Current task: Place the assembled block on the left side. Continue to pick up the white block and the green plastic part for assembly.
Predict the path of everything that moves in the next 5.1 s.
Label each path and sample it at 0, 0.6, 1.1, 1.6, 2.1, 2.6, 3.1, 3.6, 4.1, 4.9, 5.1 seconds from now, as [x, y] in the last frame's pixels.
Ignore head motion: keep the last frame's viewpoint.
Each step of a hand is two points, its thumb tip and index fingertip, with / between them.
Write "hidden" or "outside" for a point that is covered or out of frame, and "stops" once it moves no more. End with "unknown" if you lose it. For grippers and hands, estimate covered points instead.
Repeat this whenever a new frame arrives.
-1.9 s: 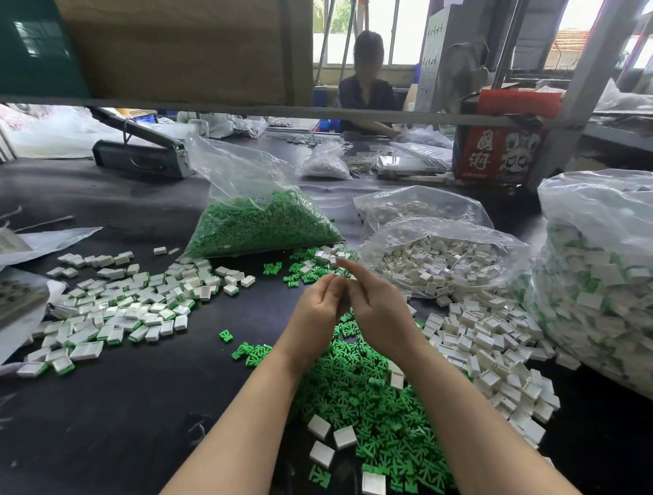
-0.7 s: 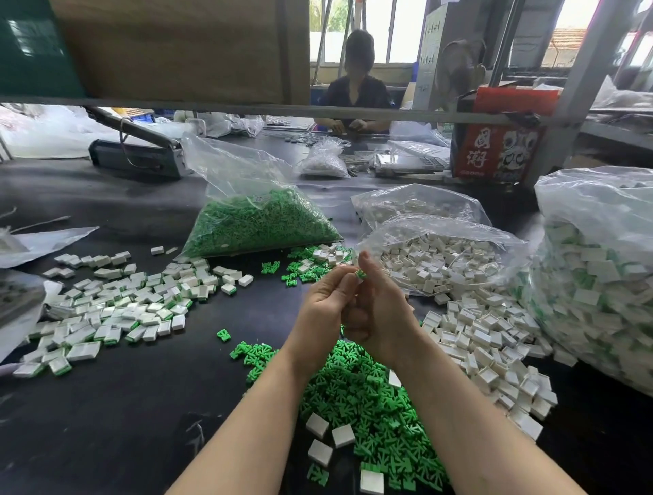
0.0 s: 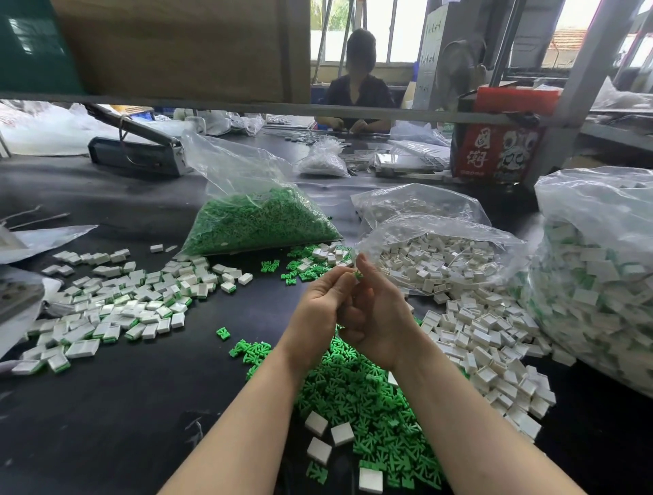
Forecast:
white block with green insert: [357, 274] [357, 271] [363, 273] [359, 271] [358, 274] [357, 272] [355, 270] [351, 283] [246, 278] [234, 280] [234, 280]
left hand: [354, 277]/[370, 285] [353, 271]/[358, 296] [364, 278]/[370, 278] [357, 278]/[370, 286] [355, 281]/[370, 288] [354, 280]/[367, 286] [354, 275]/[368, 277] [350, 280]/[355, 285] [252, 281]/[263, 275] [369, 327]/[370, 303] [356, 311]/[364, 294]
right hand: [355, 254]/[348, 290] [361, 249]/[350, 300] [361, 251]/[364, 302] [356, 255]/[362, 298] [354, 259]/[361, 303] [349, 266]/[360, 303] [357, 261]/[359, 298] [351, 264]/[355, 303] [370, 292]/[381, 309] [426, 303]/[426, 303] [417, 289]/[414, 291]

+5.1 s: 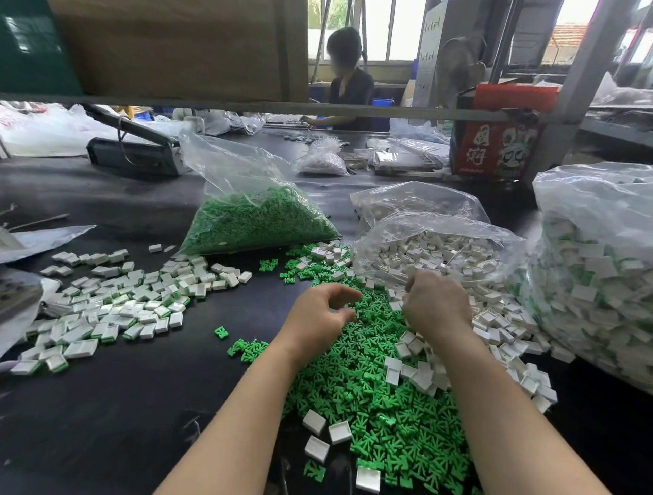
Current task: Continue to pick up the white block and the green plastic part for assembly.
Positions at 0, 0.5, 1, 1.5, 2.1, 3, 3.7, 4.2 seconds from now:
small white block: hidden [350, 273] [332, 265] [332, 263] [340, 265] [343, 268] [344, 278] hidden
green plastic clip: hidden hidden hidden [363, 260] [354, 262] [349, 264] [347, 276] [346, 284]
left hand: [355, 309]/[362, 293] [348, 280]/[346, 272] [339, 273]/[334, 259] [339, 269]/[334, 261] [343, 268]/[341, 263] [345, 276]/[345, 269] [342, 276]/[344, 284] [343, 282]/[348, 305]
right hand: [415, 287]/[413, 288] [358, 271]/[359, 274] [362, 310]/[371, 310] [362, 274]/[363, 258] [360, 269]/[354, 259] [355, 269]/[353, 263] [350, 272]/[356, 293] [347, 273]/[352, 299]

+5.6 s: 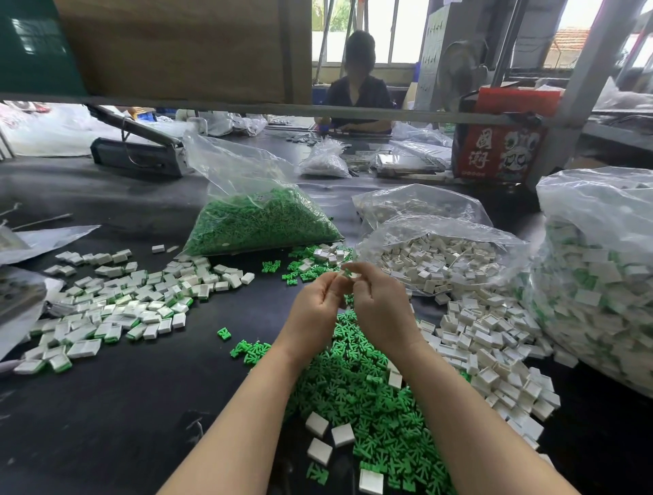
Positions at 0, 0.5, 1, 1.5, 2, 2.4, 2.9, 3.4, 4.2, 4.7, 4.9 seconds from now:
small white block: [349, 276] [350, 276] [352, 277] hidden hidden hidden [355, 273] [238, 279] [203, 301] stops
green plastic clip: hidden hidden [355, 273] hidden hidden hidden [355, 265] [294, 282] [208, 305] stops
left hand: [346, 276]/[359, 288] [358, 270]/[369, 253] [347, 276]/[351, 274] [342, 280]/[348, 285] [346, 278]/[345, 288] [347, 278]/[345, 287] [348, 273]/[354, 274] [236, 273]/[246, 273] [325, 286]/[328, 285] [366, 291]/[362, 281] [367, 287]/[365, 280]
right hand: [358, 278]/[343, 270] [357, 255]/[332, 281] [356, 259]/[326, 295] [343, 263]/[328, 292] [340, 272]/[326, 287] [338, 275]/[330, 297] [359, 264]/[352, 292] [382, 267]/[378, 296] [427, 303]/[422, 299] [367, 290]/[366, 277] [355, 295]/[355, 270]

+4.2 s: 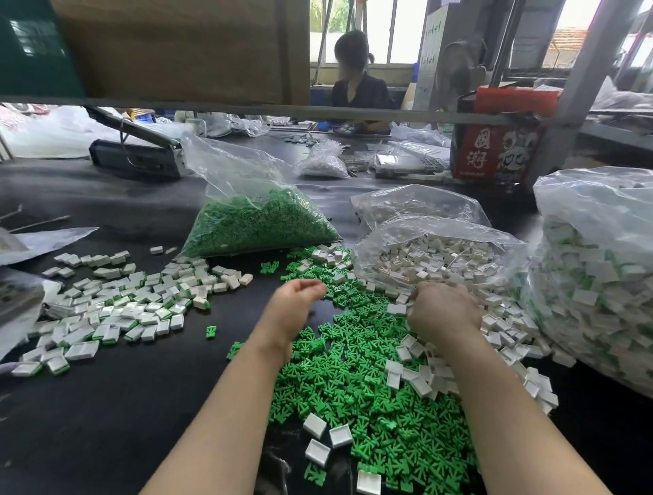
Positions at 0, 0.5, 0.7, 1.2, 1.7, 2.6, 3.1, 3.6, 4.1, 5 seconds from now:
small white block: hidden [361, 283] [355, 281] [342, 273] [327, 272] [339, 271] [339, 269] [338, 267] [344, 275] [344, 279]
green plastic clip: hidden hidden hidden hidden [361, 274] [352, 271] [349, 259] [346, 262] [346, 269] [347, 276]
left hand: [323, 286]/[326, 286] [364, 291]/[360, 281] [364, 288]/[363, 281] [352, 277]/[348, 270] [336, 273]/[327, 268] [344, 276]/[340, 267] [342, 273]/[338, 268] [344, 272]/[339, 265] [349, 282]/[349, 278] [345, 285]/[349, 275]
right hand: [425, 304]/[421, 299] [365, 291]/[364, 278] [352, 296]/[352, 271] [359, 318]/[355, 317] [358, 286]/[362, 272] [353, 279]/[343, 264] [357, 262]/[353, 251] [355, 263]/[353, 255] [354, 272]/[349, 262] [353, 277]/[347, 268]

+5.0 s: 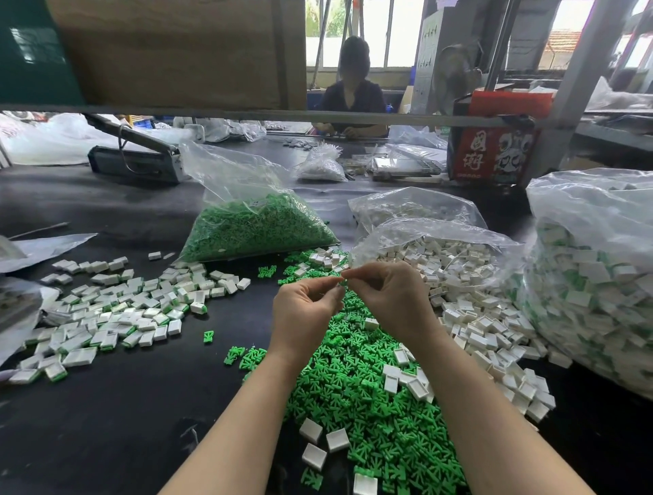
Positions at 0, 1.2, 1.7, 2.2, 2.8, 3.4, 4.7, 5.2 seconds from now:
left hand: [341, 288]/[345, 279] [338, 285]/[339, 276] [342, 282]/[346, 281] [344, 282]/[352, 310] [344, 286]/[344, 311] [344, 284]/[350, 307] [343, 283]/[345, 305] [345, 291]/[349, 316]
right hand: [349, 281]/[343, 272] [346, 283]/[346, 278] [346, 278]/[351, 290] [347, 274]/[353, 297] [347, 271]/[354, 295] [350, 270]/[356, 296] [349, 271]/[353, 295] [344, 280]/[352, 302]

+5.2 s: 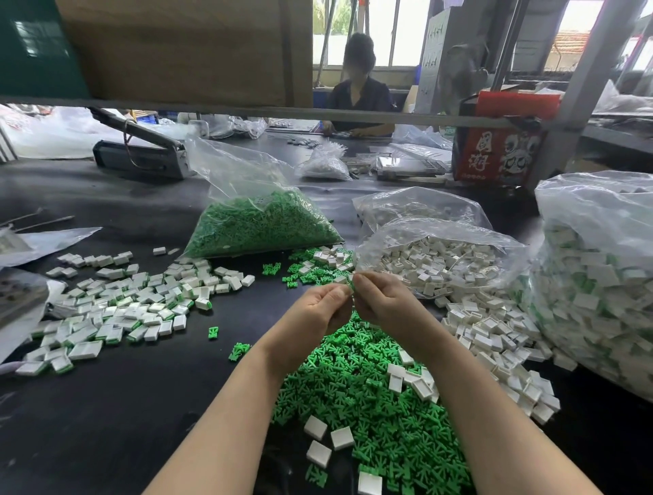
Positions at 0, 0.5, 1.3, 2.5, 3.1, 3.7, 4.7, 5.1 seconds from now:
small white block: hidden hidden hidden hidden hidden [350, 271] [225, 285] hidden
green plastic clip: [351, 286] [350, 278] [350, 267] hidden hidden [350, 264] hidden hidden
left hand: [351, 289]/[356, 314] [344, 281]/[359, 299] [351, 270]/[367, 264] [342, 282]/[344, 291] [336, 278]/[339, 285] [340, 274]/[353, 260] [220, 276]/[224, 272] [305, 282]/[309, 276]
right hand: [350, 279]/[357, 301] [346, 278]/[349, 298] [355, 254]/[320, 285] [332, 276]/[323, 305] [331, 271]/[323, 302] [353, 258]/[335, 276] [401, 310]/[378, 298] [380, 303]/[385, 300]

